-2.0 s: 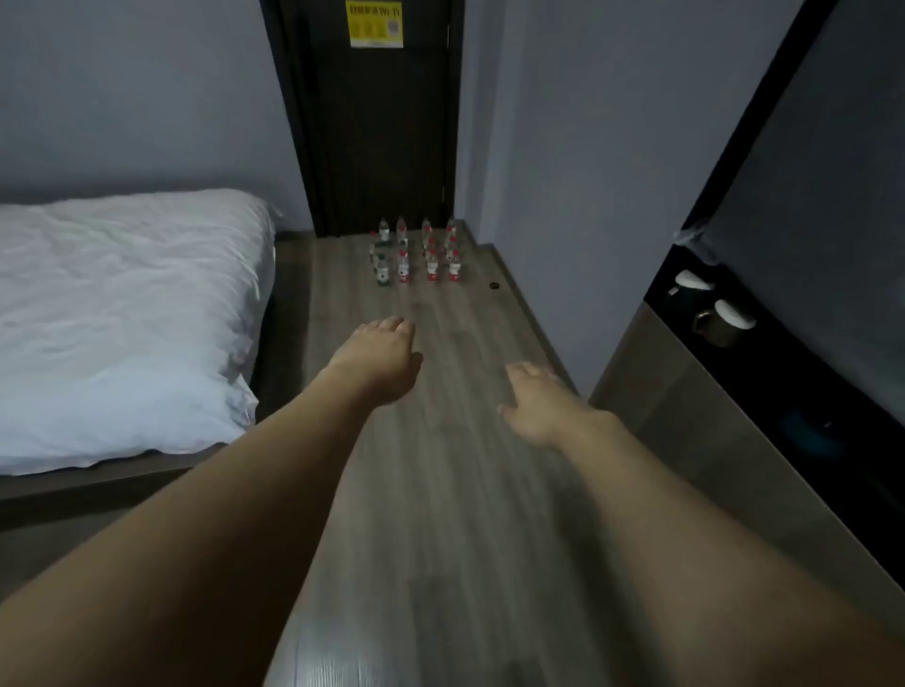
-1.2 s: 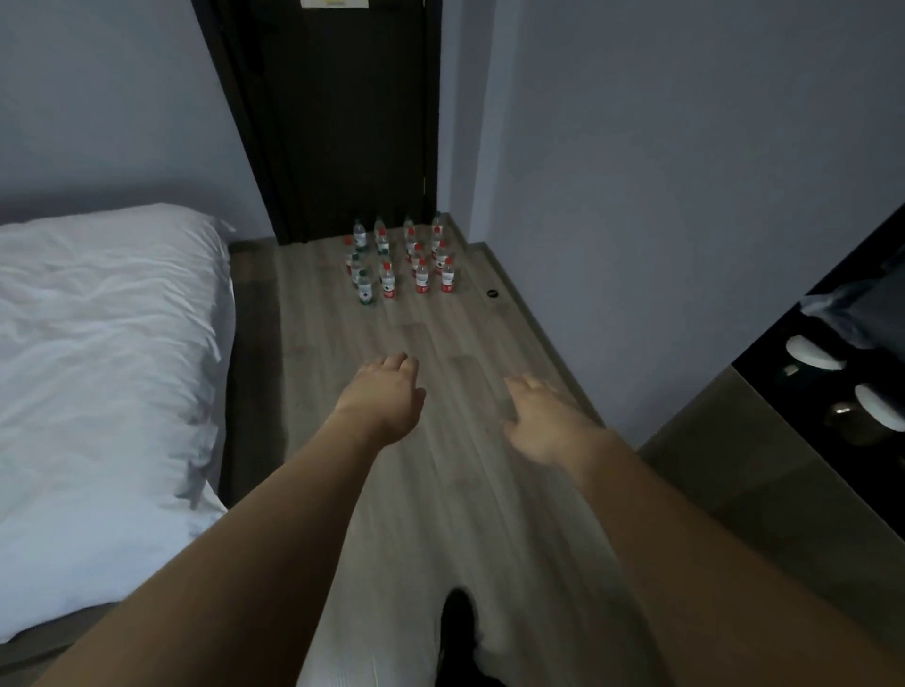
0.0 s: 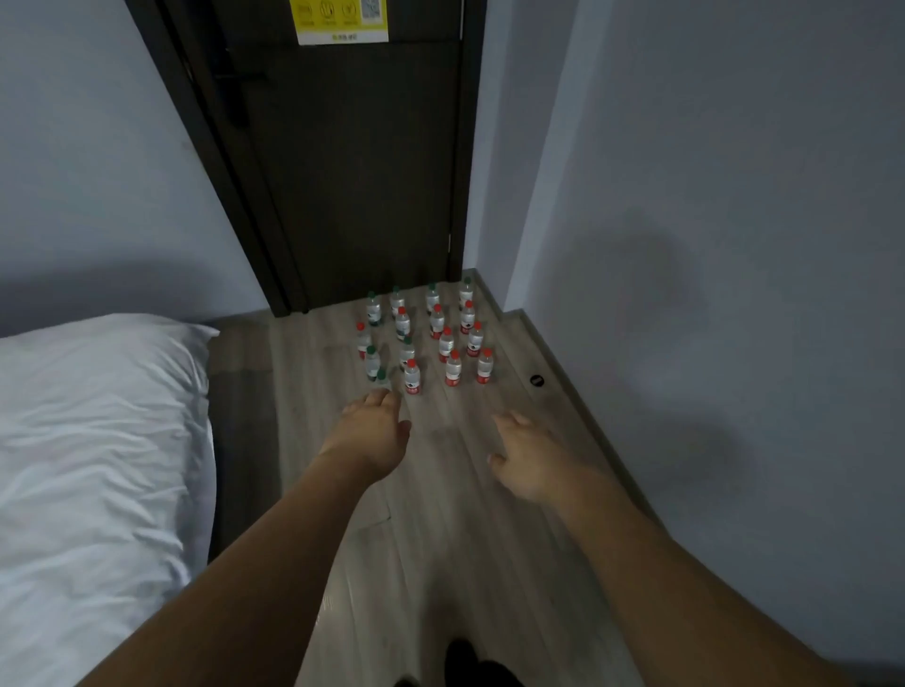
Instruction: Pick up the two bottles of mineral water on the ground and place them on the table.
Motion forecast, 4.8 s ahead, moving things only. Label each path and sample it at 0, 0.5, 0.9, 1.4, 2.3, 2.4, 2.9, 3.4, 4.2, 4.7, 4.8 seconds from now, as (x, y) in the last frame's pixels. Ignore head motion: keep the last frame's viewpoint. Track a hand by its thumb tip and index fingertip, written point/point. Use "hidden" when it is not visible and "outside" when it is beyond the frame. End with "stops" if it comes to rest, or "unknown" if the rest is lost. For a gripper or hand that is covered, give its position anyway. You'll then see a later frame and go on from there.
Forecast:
green-capped water bottle: (382, 382) (382, 382) (382, 382) (382, 382) (382, 382) (386, 383) (385, 379) (386, 275) (418, 178) (478, 178) (491, 184)
red-capped water bottle: (412, 377) (412, 377) (412, 377) (412, 377) (412, 377) (410, 376) (410, 371) (422, 284) (465, 208) (514, 231) (523, 238)
left hand: (406, 419)/(392, 392) (389, 282)/(380, 266) (368, 234)/(363, 229) (352, 231)/(351, 226) (386, 370)/(385, 366) (388, 371)/(386, 367) (386, 366)/(382, 363) (386, 255)/(377, 252) (425, 137)/(420, 135) (491, 138)/(488, 140) (508, 144)/(504, 145)
right hand: (490, 450)/(496, 407) (453, 312)/(454, 291) (410, 263)/(414, 250) (391, 252)/(397, 241) (405, 360)/(414, 358) (404, 360)/(413, 358) (407, 355)/(413, 353) (417, 256)/(426, 256) (466, 163)/(478, 164) (522, 183)/(536, 188) (535, 190)/(548, 196)

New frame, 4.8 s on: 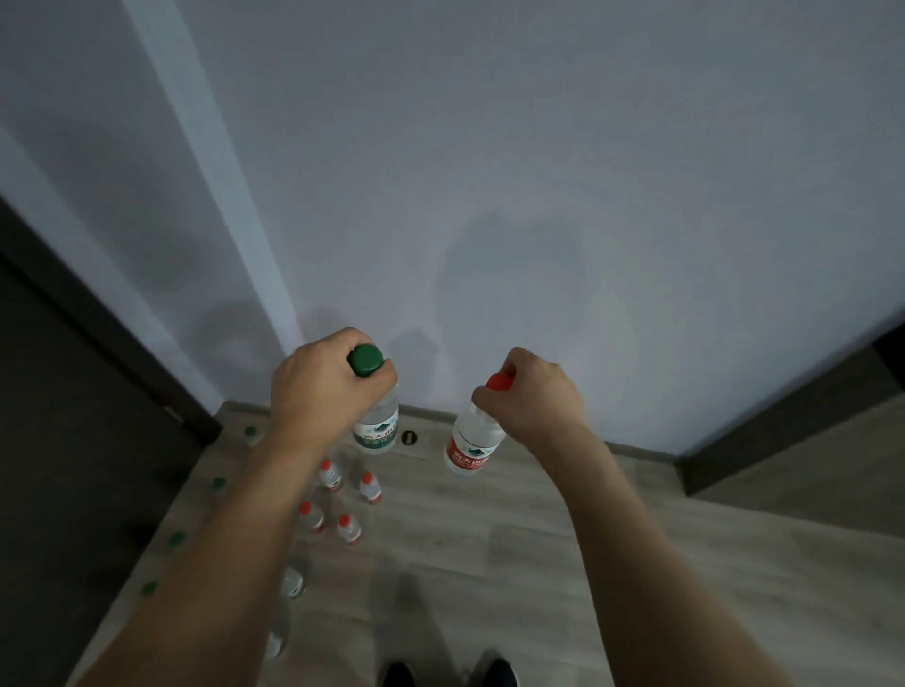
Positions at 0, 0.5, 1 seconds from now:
green-capped water bottle: (375, 411) (564, 410) (748, 447)
red-capped water bottle: (475, 431) (669, 460) (881, 578)
left hand: (387, 363)/(370, 363) (599, 364)/(577, 363) (825, 415)/(806, 408)
right hand: (483, 390)/(503, 382) (700, 419)/(721, 415) outside

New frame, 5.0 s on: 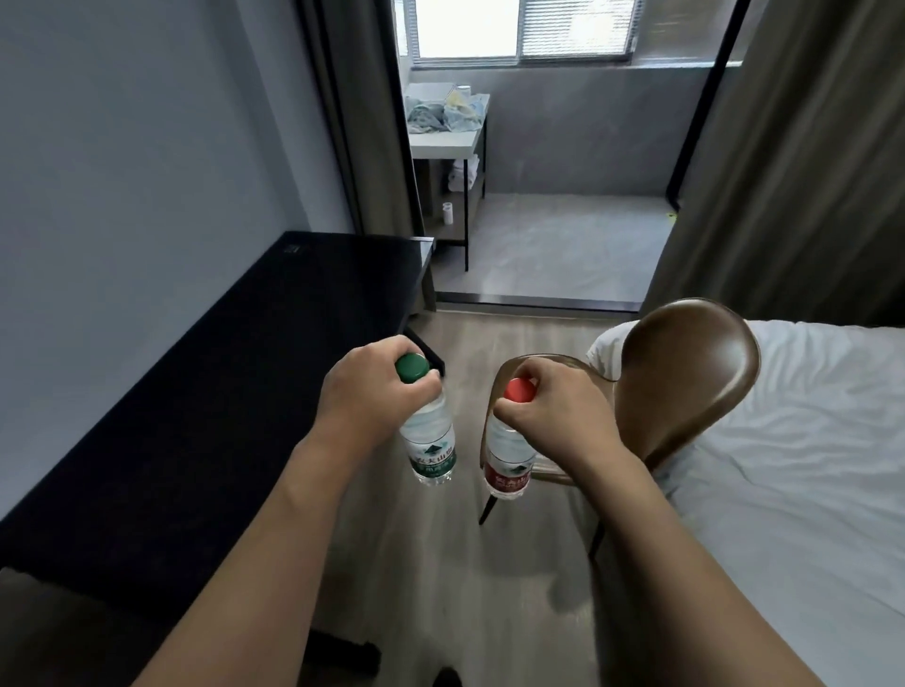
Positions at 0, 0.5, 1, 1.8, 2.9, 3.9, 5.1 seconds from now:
green-capped water bottle: (427, 429) (417, 279) (398, 212) (352, 176) (373, 149) (318, 171) (299, 167)
red-capped water bottle: (509, 446) (472, 289) (442, 226) (387, 179) (389, 150) (328, 158) (321, 162)
left hand: (434, 376)/(424, 377) (426, 272)/(415, 274) (400, 216)/(392, 218) (361, 184)/(354, 185) (376, 160)/(370, 163) (305, 181)/(302, 185) (266, 192)/(247, 193)
right hand: (499, 402)/(513, 393) (473, 286)/(481, 282) (439, 231)/(445, 230) (389, 188)/(396, 185) (389, 164)/(391, 163) (319, 174)/(317, 175) (282, 179)/(263, 171)

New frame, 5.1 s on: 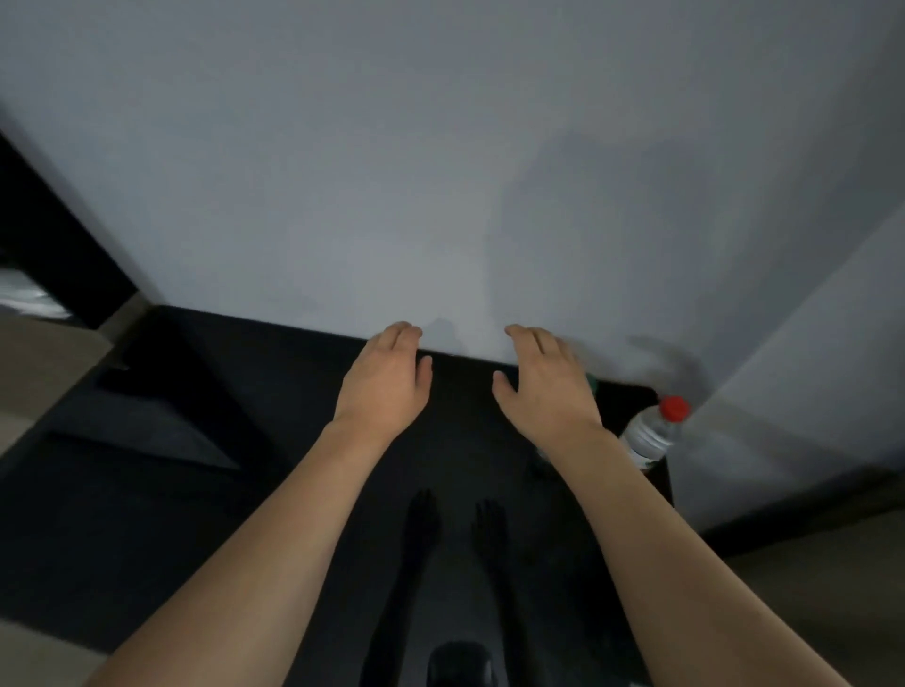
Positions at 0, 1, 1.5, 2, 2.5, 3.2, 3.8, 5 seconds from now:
left hand: (427, 356)/(416, 327) outside outside outside outside outside outside outside
right hand: (498, 370)/(512, 323) outside outside outside outside outside outside outside

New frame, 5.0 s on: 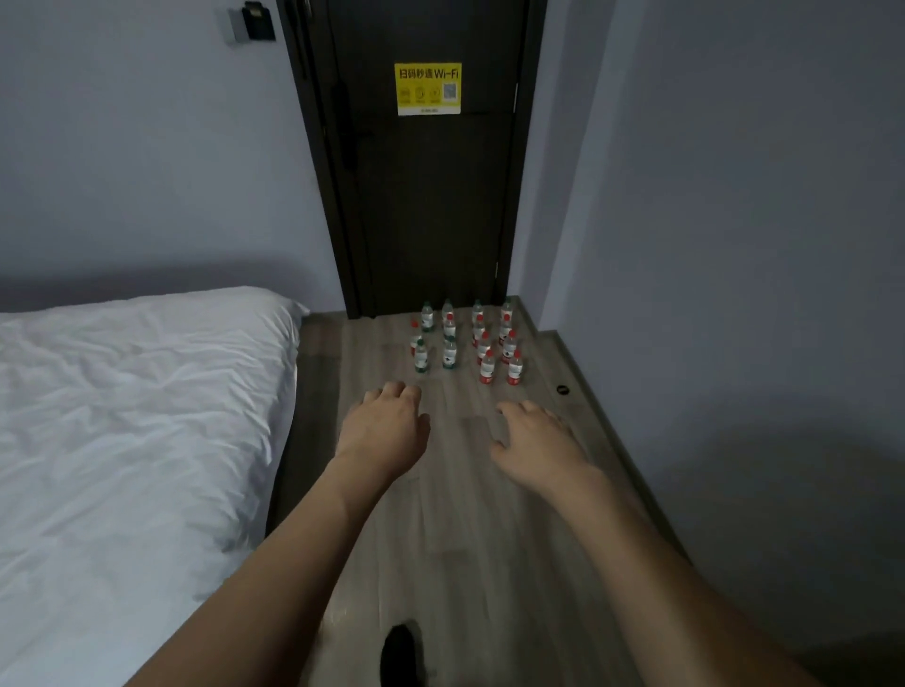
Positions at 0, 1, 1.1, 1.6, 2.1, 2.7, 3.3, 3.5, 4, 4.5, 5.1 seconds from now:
red-capped water bottle: (486, 368) (486, 368) (486, 368) (486, 368) (486, 368) (486, 368) (486, 368) (492, 367) (493, 344) (506, 246) (527, 216)
red-capped water bottle: (515, 370) (515, 370) (515, 370) (515, 370) (515, 370) (515, 370) (515, 370) (514, 367) (514, 354) (537, 262) (550, 246)
left hand: (427, 410)/(416, 388) (414, 228)/(412, 220) (416, 223)/(413, 216) (425, 200)/(427, 195) (473, 205)/(478, 200) (497, 285)/(500, 282) (496, 351)/(500, 346) (491, 352)/(495, 348) (493, 327)/(496, 323) (508, 221)/(512, 216) (533, 184)/(535, 182)
right hand: (493, 439)/(499, 404) (447, 241)/(452, 232) (447, 236)/(453, 227) (447, 208)/(454, 209) (497, 211)/(508, 211) (519, 294)/(528, 293) (512, 349)/(519, 345) (513, 352)/(518, 349) (515, 333)/(520, 334) (539, 229)/(546, 231) (554, 207)/(562, 209)

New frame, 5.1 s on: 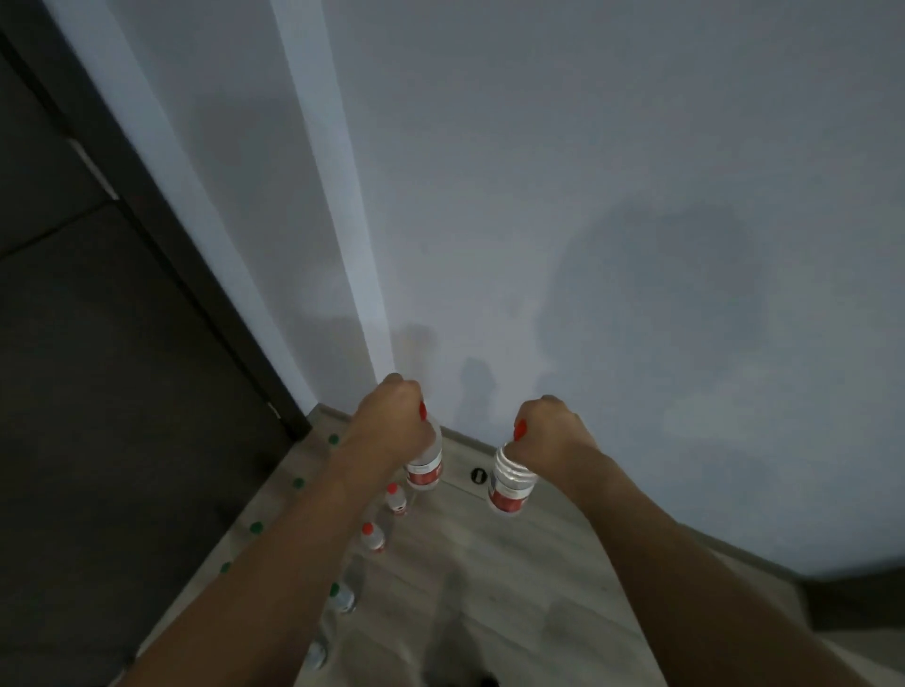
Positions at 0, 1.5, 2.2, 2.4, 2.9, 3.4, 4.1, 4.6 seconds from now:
red-capped water bottle: (424, 453) outside hidden hidden hidden hidden hidden hidden
red-capped water bottle: (512, 476) outside hidden hidden hidden hidden hidden hidden
left hand: (418, 415)/(417, 408) outside unknown
right hand: (513, 445)/(519, 430) outside unknown

